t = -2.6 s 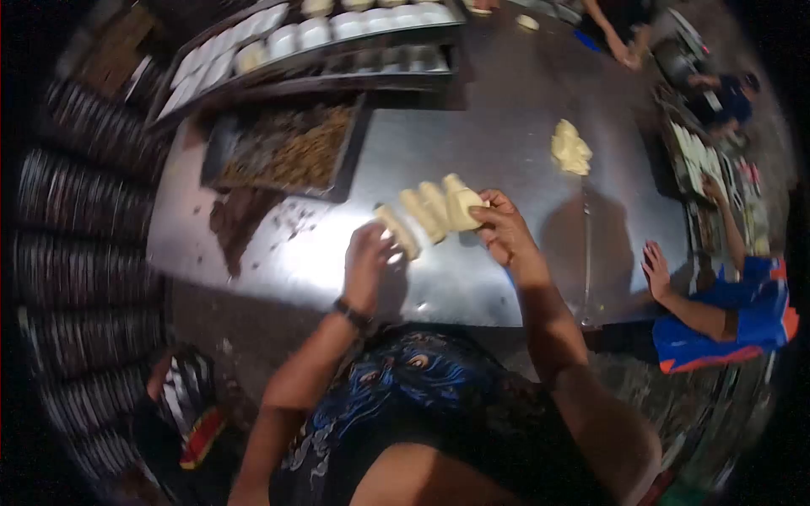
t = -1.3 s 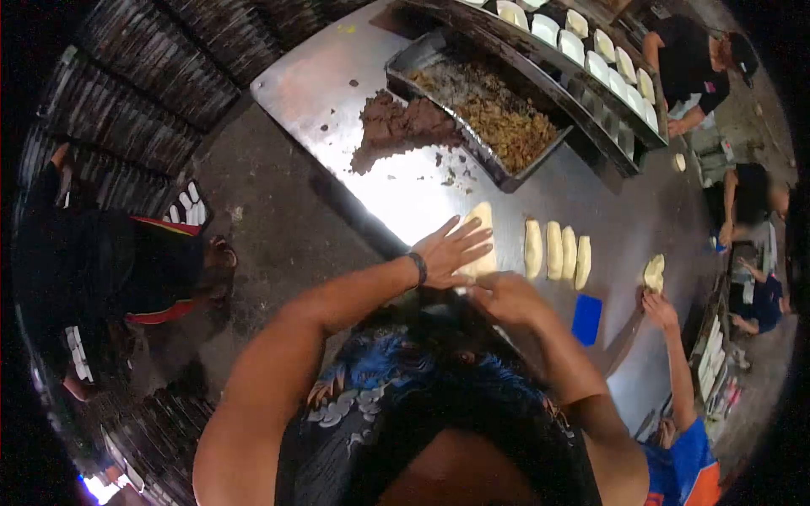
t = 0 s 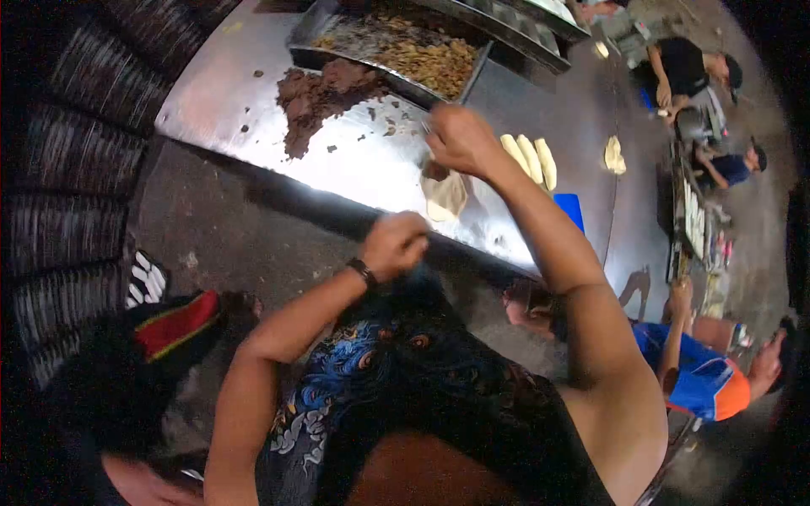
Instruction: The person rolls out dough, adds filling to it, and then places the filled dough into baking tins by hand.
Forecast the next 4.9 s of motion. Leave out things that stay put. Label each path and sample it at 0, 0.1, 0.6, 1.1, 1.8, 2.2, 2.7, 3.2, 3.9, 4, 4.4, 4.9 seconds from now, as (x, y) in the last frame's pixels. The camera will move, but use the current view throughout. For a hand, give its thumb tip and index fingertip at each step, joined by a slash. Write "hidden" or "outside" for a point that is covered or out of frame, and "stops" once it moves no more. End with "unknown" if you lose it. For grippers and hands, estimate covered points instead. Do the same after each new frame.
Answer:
pale dough piece: (444, 194) (444, 194) (444, 194) (444, 194) (444, 194) (444, 194) (444, 194) (439, 185) (439, 197) (443, 190) (428, 207) (416, 212)
pinch of golden-brown filling: hidden hidden hidden hidden (466, 75) (427, 173) (440, 169) hidden hidden hidden hidden hidden
left hand: (422, 244)/(425, 231) (388, 200)/(389, 188) (415, 170)/(407, 146) (413, 169)/(400, 143) (399, 177)/(395, 152) (402, 178)/(399, 153) (421, 177)/(408, 157) (443, 202)/(441, 192) (450, 244)/(448, 214) (453, 240)/(448, 207) (446, 252)/(440, 232) (338, 266)/(337, 262)
right hand: (428, 141)/(431, 130) (404, 114)/(405, 89) (445, 52)/(434, 37) (414, 37)/(407, 37) (463, 68)/(460, 64) (440, 178)/(427, 170) (437, 122)/(423, 106) (460, 204)/(450, 183) (470, 229)/(456, 199) (468, 223)/(457, 193) (443, 197)/(448, 194) (414, 188)/(421, 154)

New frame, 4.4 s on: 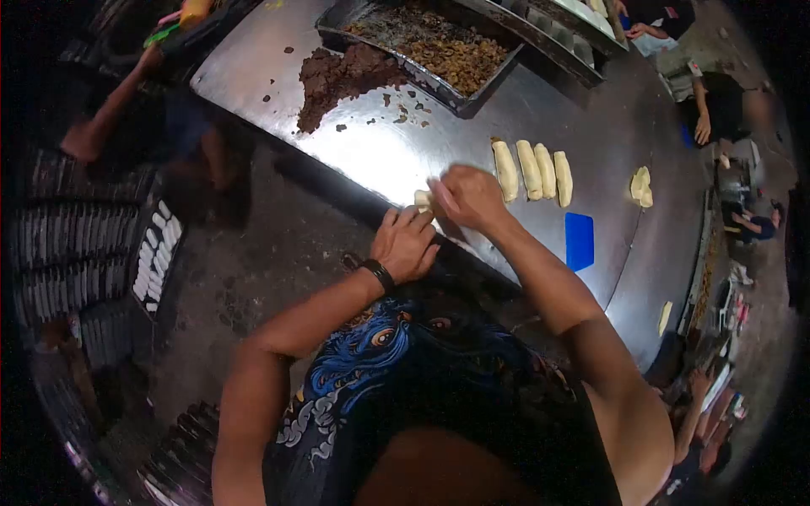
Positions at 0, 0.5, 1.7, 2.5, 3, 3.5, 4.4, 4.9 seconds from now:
pale dough piece: (427, 200) (415, 203) (478, 187) stops
blue plastic dough scraper: (578, 240) (578, 240) (569, 232) (507, 150) (525, 175) (566, 163) (563, 185) (570, 211)
left hand: (432, 248)/(430, 226) (322, 240)/(323, 236) (450, 162)/(444, 156) (377, 170)/(392, 163) (388, 167)/(405, 159) (401, 170)/(424, 159) (402, 168)/(426, 155) (453, 171)/(459, 146)
right hand: (435, 189)/(443, 188) (411, 177)/(423, 144) (558, 249)/(596, 239) (498, 153)/(541, 138) (511, 179)/(561, 168) (566, 159)/(613, 162) (559, 178)/(599, 190) (575, 213)/(612, 219)

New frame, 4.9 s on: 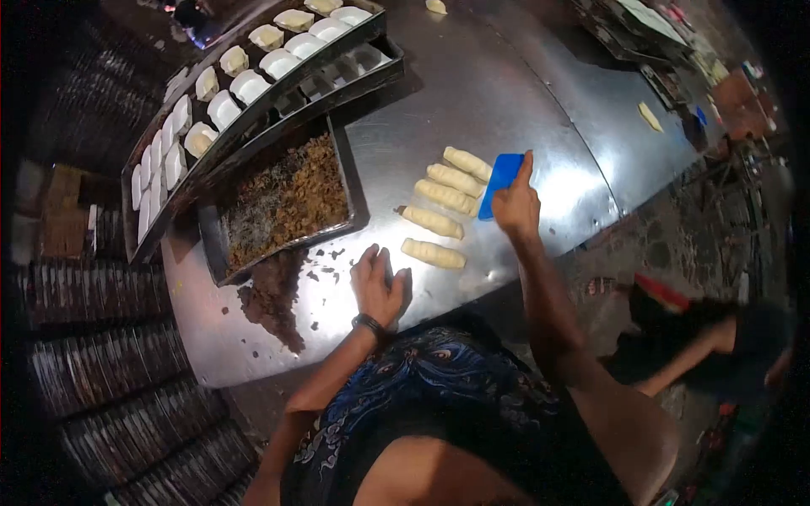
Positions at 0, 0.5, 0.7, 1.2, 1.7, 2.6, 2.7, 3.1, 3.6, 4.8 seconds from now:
pale dough piece: (433, 254) (436, 254) (439, 255) (345, 316) (289, 361) (203, 55) (228, 74) (254, 83) stops
dough roll with filling at its tip: (432, 221) (432, 221) (432, 221) (432, 221) (432, 221) (432, 221) (432, 221) (432, 221) (433, 222) (290, 97)
pale dough roll: (456, 180) (456, 180) (456, 180) (456, 180) (456, 180) (456, 180) (456, 180) (456, 180) (461, 181) (278, 62)
pale dough roll: (468, 163) (468, 163) (470, 170) (283, 124) (200, 94) (223, 113) stops
blue plastic dough scraper: (502, 182) (539, 173) stops
left hand: (401, 274)/(384, 253) (431, 246)/(414, 255) (425, 252)/(413, 259) (325, 329)/(311, 331) (263, 375)/(252, 374) (213, 267)/(214, 256) (235, 295)/(238, 287) (328, 257)/(333, 251) (423, 214)/(401, 208) (273, 108)/(254, 100)
right hand: (506, 190)/(534, 153) (480, 152)/(482, 140) (451, 167)/(458, 156) (289, 108)/(277, 93) (195, 80)/(187, 79) (195, 77)/(193, 58) (208, 78)/(209, 63) (275, 49)/(274, 57) (457, 186)/(439, 168) (300, 97)/(261, 80)

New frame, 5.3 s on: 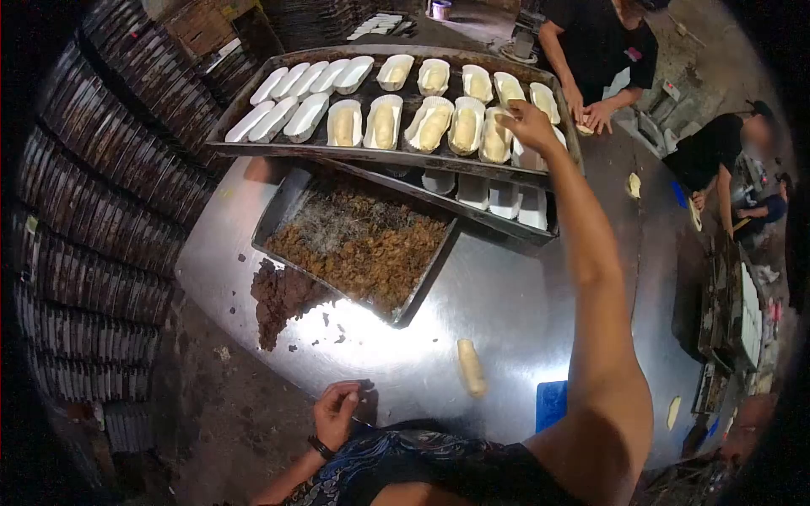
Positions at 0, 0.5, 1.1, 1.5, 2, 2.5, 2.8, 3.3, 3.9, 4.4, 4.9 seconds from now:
pale dough roll: (471, 367) (472, 367) (569, 192) (532, 138) (521, 137) stops
pale dough piece: (598, 300) (598, 300) (598, 300) (598, 300) (604, 299) (473, 387) (357, 436) (202, 447) (246, 447) hidden (392, 411)
left hand: (355, 392)/(358, 386) (429, 369)/(429, 354) (387, 391)/(380, 371) (384, 389)/(377, 369) (386, 390)/(380, 371) (454, 379)/(442, 358) (324, 396)/(351, 381) (180, 432)/(195, 421) (220, 425)/(243, 432) (283, 384)/(306, 387) (397, 436)/(393, 394)
right hand: (500, 119)/(510, 94) (465, 364)/(468, 343) (571, 190)/(589, 155) (533, 117)/(537, 102) (597, 290)/(603, 285) (477, 369)/(501, 332) (365, 416)/(373, 389) (206, 437)/(200, 422) (256, 428)/(254, 422) outside (323, 401)/(330, 396)

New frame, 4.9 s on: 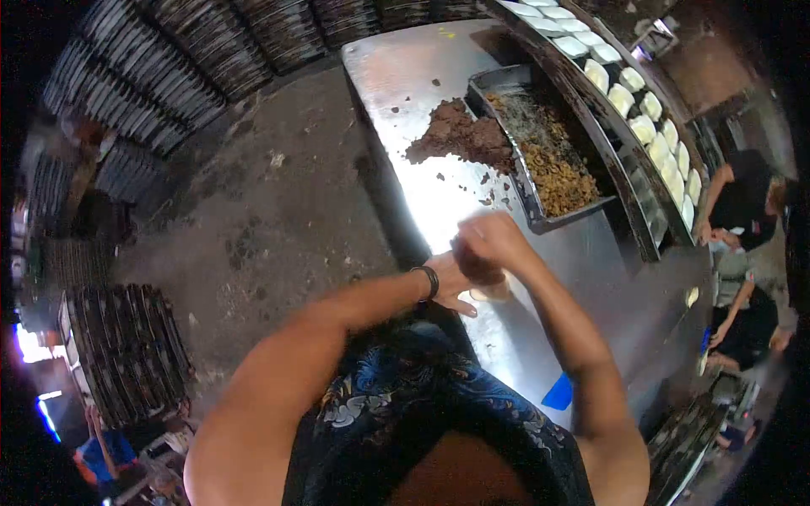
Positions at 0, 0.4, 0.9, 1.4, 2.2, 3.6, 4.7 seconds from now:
pale dough piece: (489, 288) (489, 284) (489, 270) (495, 274) (495, 274) (495, 274) (490, 290)
pinch of golden-brown filling: hidden hidden hidden hidden (577, 163) (497, 262) hidden
left hand: (473, 315)/(499, 275) (470, 314)/(492, 275) (435, 354)/(470, 328) (454, 214)/(456, 205) (456, 212)/(458, 203) (481, 269)/(485, 233) (469, 344)/(481, 302)
right hand: (465, 232)/(467, 233) (409, 163)/(410, 166) (487, 275)/(485, 259) (498, 204)/(507, 183) (576, 157)/(575, 156) (516, 227)/(525, 208) (485, 326)/(488, 306)

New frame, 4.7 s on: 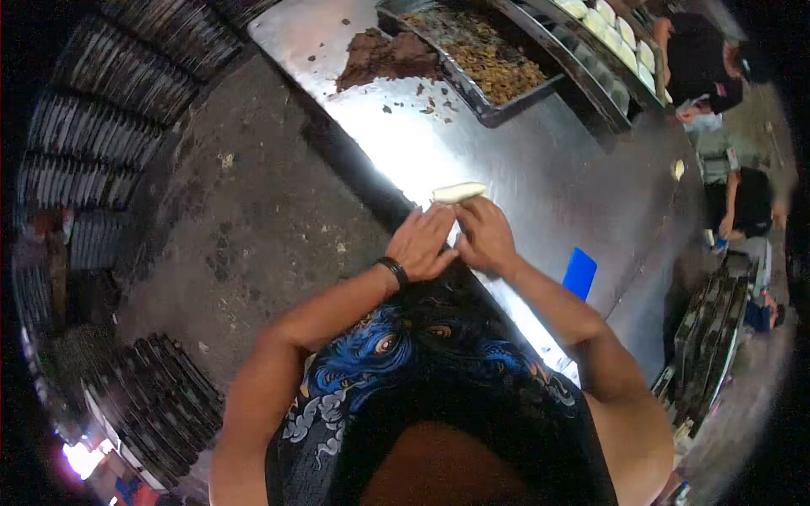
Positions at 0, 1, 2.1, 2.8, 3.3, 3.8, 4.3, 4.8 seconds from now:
blue plastic dough scraper: (578, 273) (578, 273) (574, 273) (544, 186) (537, 195) (532, 207) (528, 224) (563, 268)
pale dough piece: (458, 194) (461, 186) (531, 197) stops
left hand: (455, 257)/(452, 209) (332, 225)/(340, 211) (449, 174)/(455, 166) (412, 156)/(439, 137) (404, 156)/(435, 139) (405, 156)/(433, 144) (407, 159)/(435, 146) (420, 163)/(438, 141)
right hand: (465, 232)/(461, 210) (430, 161)/(454, 135) (567, 278)/(603, 285) (545, 178)/(590, 176) (532, 189)/(578, 186) (524, 208)/(570, 209) (520, 227)/(563, 233) (572, 277)/(596, 275)

